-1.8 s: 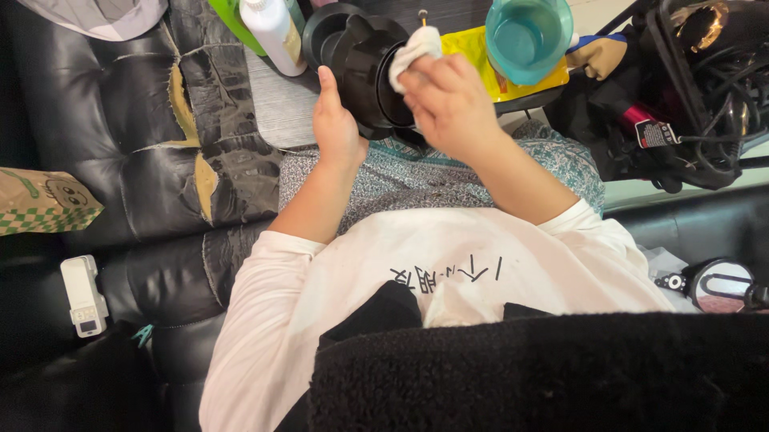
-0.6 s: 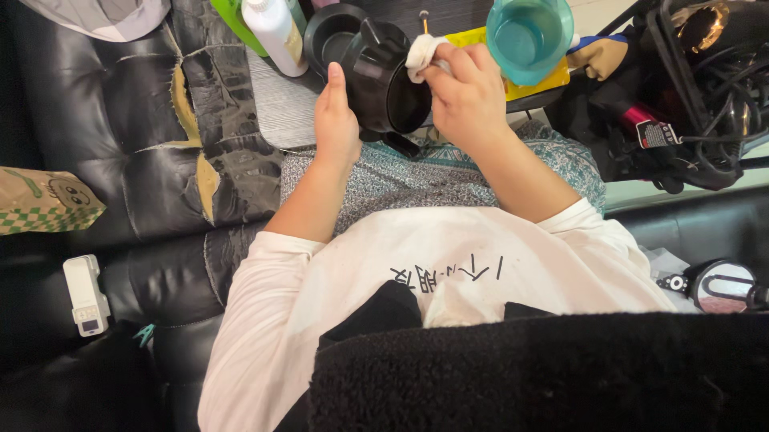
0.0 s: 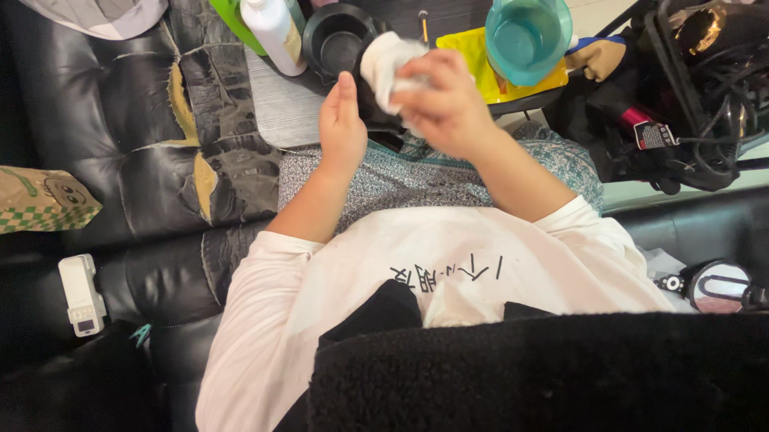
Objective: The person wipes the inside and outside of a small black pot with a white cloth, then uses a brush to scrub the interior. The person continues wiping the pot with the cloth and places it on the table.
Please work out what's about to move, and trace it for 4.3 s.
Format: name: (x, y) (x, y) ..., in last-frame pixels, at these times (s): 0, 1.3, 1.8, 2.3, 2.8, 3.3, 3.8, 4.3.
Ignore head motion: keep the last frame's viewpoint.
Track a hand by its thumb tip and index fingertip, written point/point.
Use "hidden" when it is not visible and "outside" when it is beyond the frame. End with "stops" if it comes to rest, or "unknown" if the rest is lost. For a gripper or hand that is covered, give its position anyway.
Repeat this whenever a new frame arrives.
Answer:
black plastic pot: (377, 86) (372, 63) (344, 54) (352, 62) (311, 42) (344, 25) (342, 33) (313, 44)
white cloth: (389, 66) (430, 134) (404, 93) (392, 106) (429, 143) (435, 149) (444, 138) (505, 110)
left hand: (343, 80)/(368, 92) (342, 97)/(345, 81) (285, 67)/(308, 49) (289, 66)/(320, 55) (326, 66)/(313, 41) (368, 65)/(369, 55) (378, 72)/(359, 45) (403, 112)/(391, 76)
right hand: (409, 109)/(402, 95) (432, 63)/(416, 70) (405, 117)/(406, 89) (382, 135)/(388, 117) (420, 121)/(426, 121) (415, 129)/(421, 129) (431, 111)/(434, 114) (502, 69)/(514, 53)

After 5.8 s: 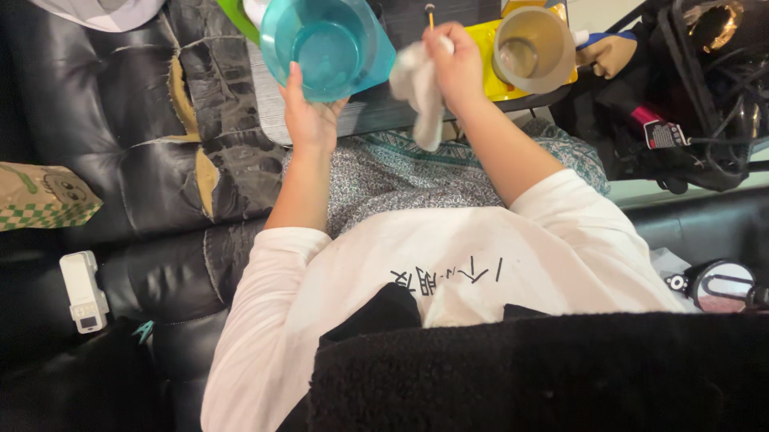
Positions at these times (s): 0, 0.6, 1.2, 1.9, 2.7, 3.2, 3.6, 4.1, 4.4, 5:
white cloth: (418, 91) (383, 134) stops
translucent teal bowl: (324, 46) (364, 57) (393, 72) (424, 83) (418, 94) (420, 106) (417, 103) (419, 104) (397, 82) (385, 74)
black-handled brush with gold ferrule: (431, 19) (427, 39) (536, 43) (446, 88) (428, 120) (435, 104) (439, 131) (440, 133) (460, 137) (471, 118)
left hand: (289, 65)/(307, 55) (317, 72)/(327, 55) (347, 79)/(355, 55) (375, 86)/(383, 64) (348, 76)/(392, 75) (355, 75)/(398, 76) (354, 74)/(392, 75) (359, 75)/(390, 72) (336, 68)/(359, 55) (332, 72)/(345, 45)
right hand: (428, 36)/(428, 40) (419, 80)/(429, 67) (528, 25)/(519, 25) (475, 79)/(457, 85) (465, 108)/(447, 118) (472, 95)/(453, 107) (474, 108)/(458, 125) (471, 112)/(460, 133) (480, 119)/(473, 137) (486, 95)/(477, 114)

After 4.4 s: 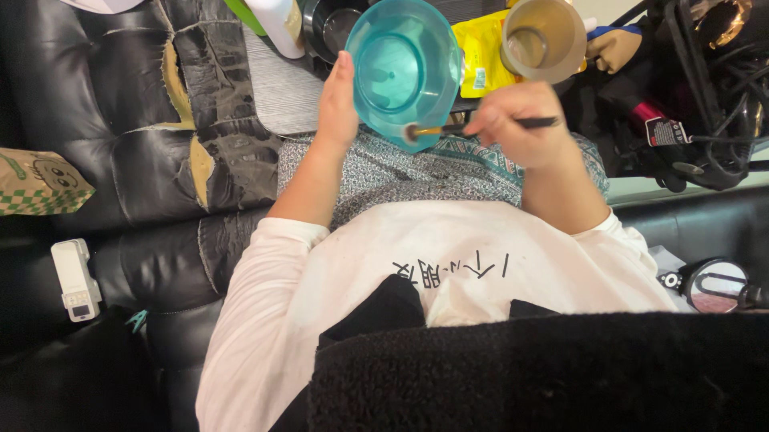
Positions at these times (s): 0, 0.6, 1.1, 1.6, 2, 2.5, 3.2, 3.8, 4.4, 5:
translucent teal bowl: (401, 72) (389, 63) (386, 59) (380, 55) (378, 56) (389, 65) (405, 72) (425, 81) (415, 78) (428, 86)
black-handled brush with gold ferrule: (481, 126) (492, 106) (470, 136) (484, 127) (497, 108) (511, 91) (505, 74) (482, 79) (499, 79) (450, 101)
left hand: (339, 57)/(363, 44) (335, 60)/(348, 33) (330, 59)/(341, 32) (319, 57)/(326, 41) (318, 60)/(339, 35) (332, 65)/(350, 40) (347, 74)/(362, 43) (373, 84)/(381, 52) (364, 83)/(371, 48) (377, 87)/(386, 54)
right hand: (486, 111)/(477, 130) (493, 88)/(483, 106) (469, 120)/(468, 136) (490, 112)/(484, 129) (502, 97)/(490, 114) (524, 72)/(508, 89) (511, 73)/(503, 77) (484, 81)/(484, 85) (501, 76)/(496, 83) (456, 117)/(462, 116)

